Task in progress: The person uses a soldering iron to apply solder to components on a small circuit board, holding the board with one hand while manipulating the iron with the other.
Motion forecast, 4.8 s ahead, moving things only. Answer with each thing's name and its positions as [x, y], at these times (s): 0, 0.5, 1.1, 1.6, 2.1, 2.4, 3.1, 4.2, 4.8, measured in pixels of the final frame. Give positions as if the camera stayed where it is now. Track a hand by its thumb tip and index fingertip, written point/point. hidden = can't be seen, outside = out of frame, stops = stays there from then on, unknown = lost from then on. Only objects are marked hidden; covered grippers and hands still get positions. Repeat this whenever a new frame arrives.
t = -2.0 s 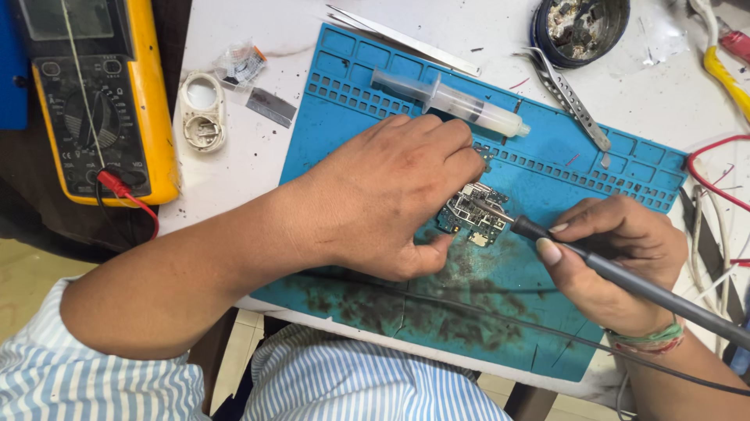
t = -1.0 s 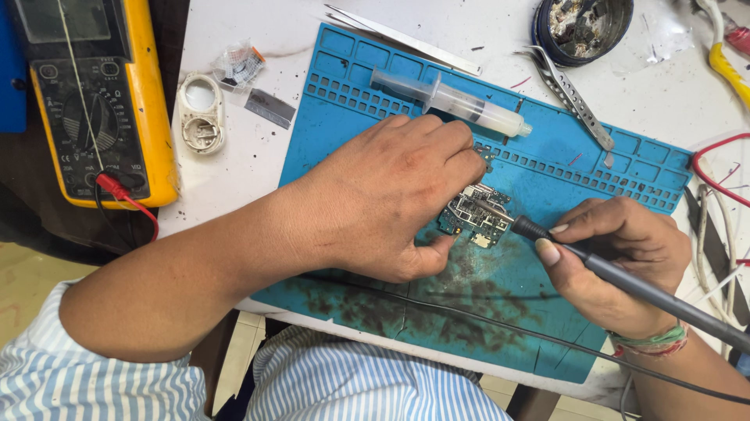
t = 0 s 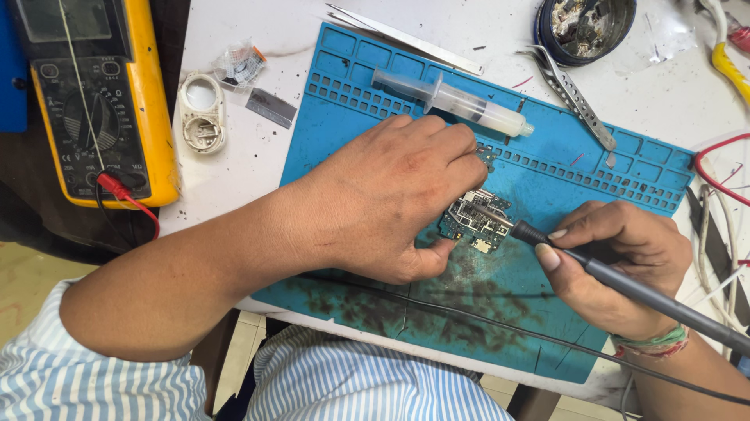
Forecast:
soldering iron with gray handle: [604, 272] [604, 275] [603, 273] [606, 272] [612, 274] [690, 270] [705, 215] [616, 283] [611, 285]
left hand: [438, 248]/[472, 176] [439, 248]/[473, 178] [440, 249]/[471, 179] [439, 248]/[473, 178] [439, 248]/[473, 178] [434, 240]/[455, 176] [440, 242]/[460, 182] [445, 260]/[482, 171] [432, 261]/[480, 183]
right hand: [548, 248]/[565, 240] [548, 248]/[565, 240] [550, 249]/[566, 242] [553, 247]/[568, 241] [561, 245]/[577, 244] [706, 276]/[704, 263] [694, 230]/[702, 224] [561, 257]/[576, 249] [554, 259]/[571, 250]

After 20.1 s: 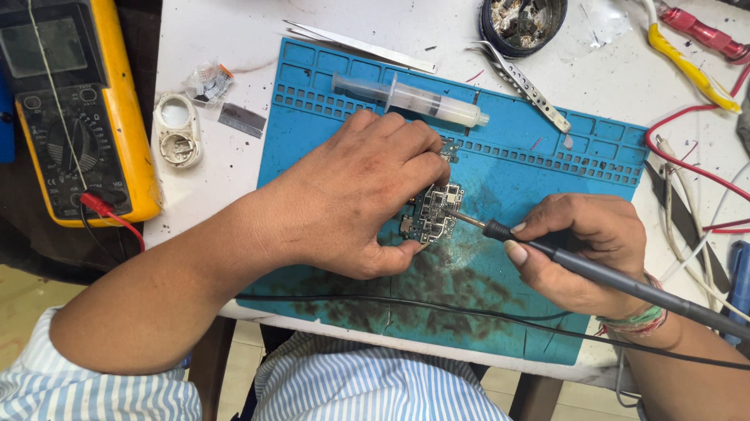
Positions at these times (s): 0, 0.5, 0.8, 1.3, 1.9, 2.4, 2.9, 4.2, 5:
soldering iron with gray handle: [575, 264] [575, 261] [576, 263] [636, 247] [621, 246] [623, 242] [620, 239] [657, 214] [582, 265]
right hand: [516, 246]/[528, 236] [515, 244]/[529, 237] [514, 244]/[529, 238] [577, 214]/[591, 211] [566, 215]/[580, 211] [567, 210]/[581, 209] [563, 207]/[577, 205] [607, 181]/[596, 178] [518, 245]/[531, 235]

